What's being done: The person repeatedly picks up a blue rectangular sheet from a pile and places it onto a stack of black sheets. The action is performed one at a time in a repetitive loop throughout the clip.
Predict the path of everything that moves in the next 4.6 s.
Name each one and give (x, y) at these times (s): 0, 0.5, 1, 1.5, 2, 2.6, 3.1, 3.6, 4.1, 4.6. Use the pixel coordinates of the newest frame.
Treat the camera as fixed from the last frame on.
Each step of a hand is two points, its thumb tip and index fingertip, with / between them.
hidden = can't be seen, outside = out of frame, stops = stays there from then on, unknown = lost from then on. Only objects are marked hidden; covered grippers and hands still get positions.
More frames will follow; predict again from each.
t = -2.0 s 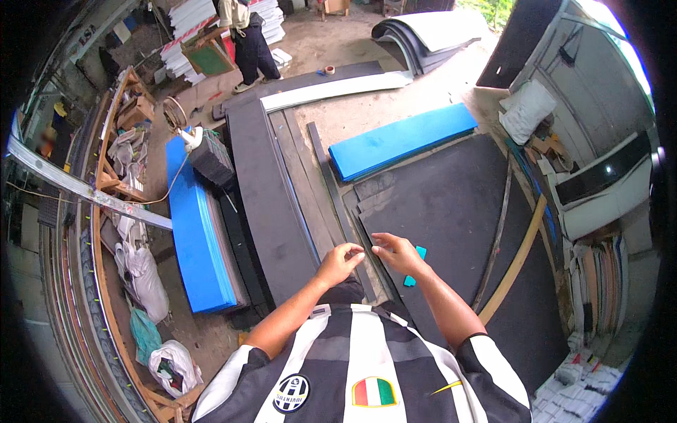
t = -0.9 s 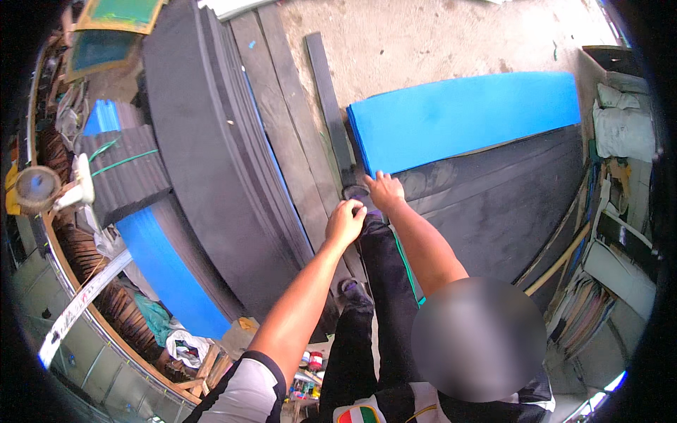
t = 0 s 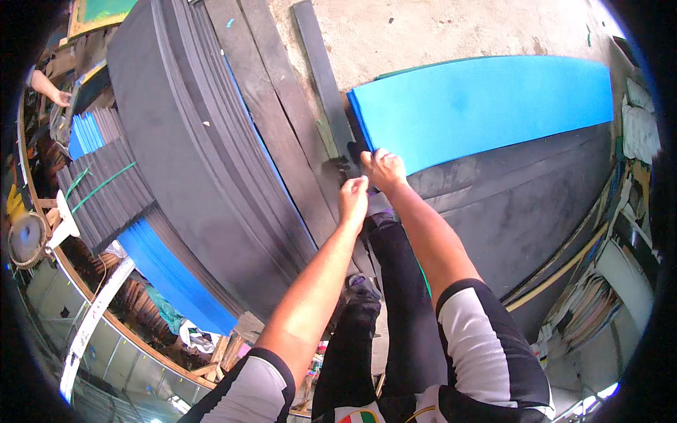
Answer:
bunch of long blue foam sheets: (490, 104) (524, 102) (475, 170) (324, 253) (246, 355) (259, 415) (262, 416) outside outside (193, 396)
left hand: (365, 177)/(366, 179) (430, 168)/(422, 181) (345, 296)/(347, 273) (304, 355)/(290, 338) outside outside (312, 422)/outside outside outside (188, 414)/(187, 403)
right hand: (371, 162)/(373, 161) (424, 199)/(429, 182) (491, 203)/(482, 196) (345, 315)/(380, 295) (390, 365)/(371, 371) (349, 374)/(321, 383) (267, 422)/outside outside outside outside

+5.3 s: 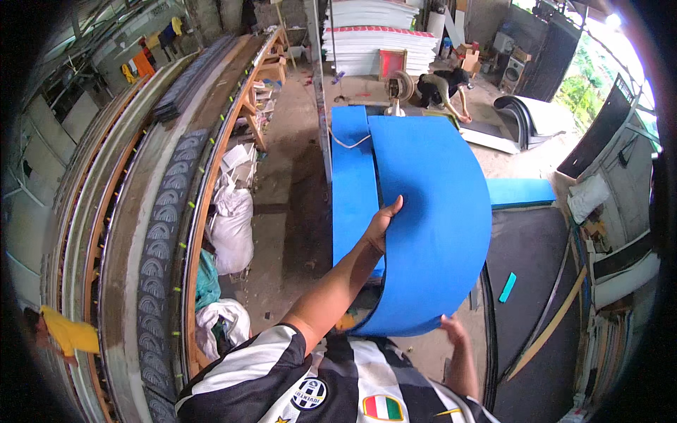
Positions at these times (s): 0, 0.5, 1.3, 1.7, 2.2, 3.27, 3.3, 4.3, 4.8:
bunch of long blue foam sheets: (434, 217) (411, 225) (357, 195) (360, 190) (357, 193) (358, 197) (359, 199) (357, 203) (354, 189)
left hand: (398, 200)/(416, 207) (382, 208)/(383, 205) (335, 199)/(336, 203) (337, 224)/(338, 232) (337, 199)/(336, 206) (331, 231)/(332, 237) (332, 231)/(331, 236) (326, 248)/(318, 248) (351, 275)/(346, 274)
right hand: (441, 316)/(440, 308) (442, 310)/(451, 310) (381, 235)/(393, 242) (378, 217)/(386, 225) (380, 245)/(386, 244) (379, 236)/(386, 238) (380, 241)/(386, 242) (378, 265)/(380, 260) (373, 281)/(377, 279)

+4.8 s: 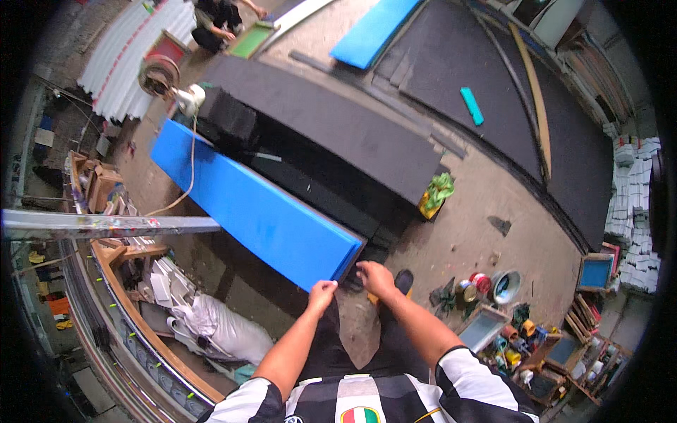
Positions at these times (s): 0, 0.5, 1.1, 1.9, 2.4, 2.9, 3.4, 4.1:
left hand: (335, 282)/(331, 283) (482, 255)/(476, 246) (525, 174)/(519, 169) (511, 73)/(504, 73) (442, 37)/(434, 37) (377, 48)/(374, 47) (369, 83)/(368, 85) (360, 63)/(368, 73)
right hand: (359, 274)/(360, 265) (485, 250)/(485, 240) (531, 173)/(527, 165) (518, 65)/(511, 60) (448, 30)/(439, 27) (391, 45)/(377, 40) (371, 81)/(360, 82) (375, 67)/(370, 64)

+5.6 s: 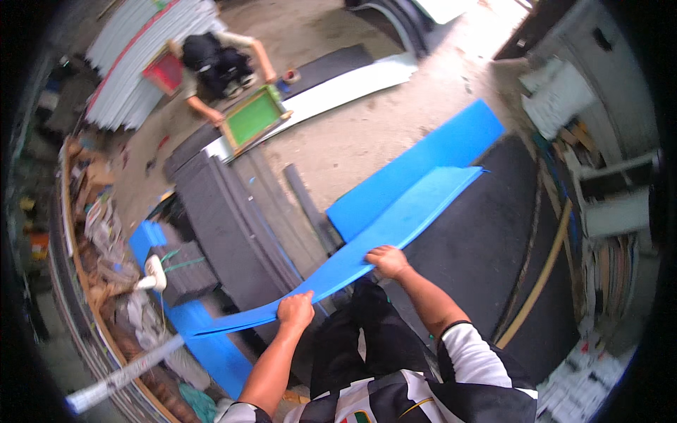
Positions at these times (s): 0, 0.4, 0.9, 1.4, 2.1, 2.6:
bunch of long blue foam sheets: (365, 249) (323, 305) (293, 331) outside outside outside
left hand: (308, 302)/(310, 296) (286, 353)/(287, 341) (315, 401)/(299, 392) outside outside outside
right hand: (375, 267)/(367, 260) (382, 262)/(377, 261) (325, 315)/(304, 320) outside outside outside

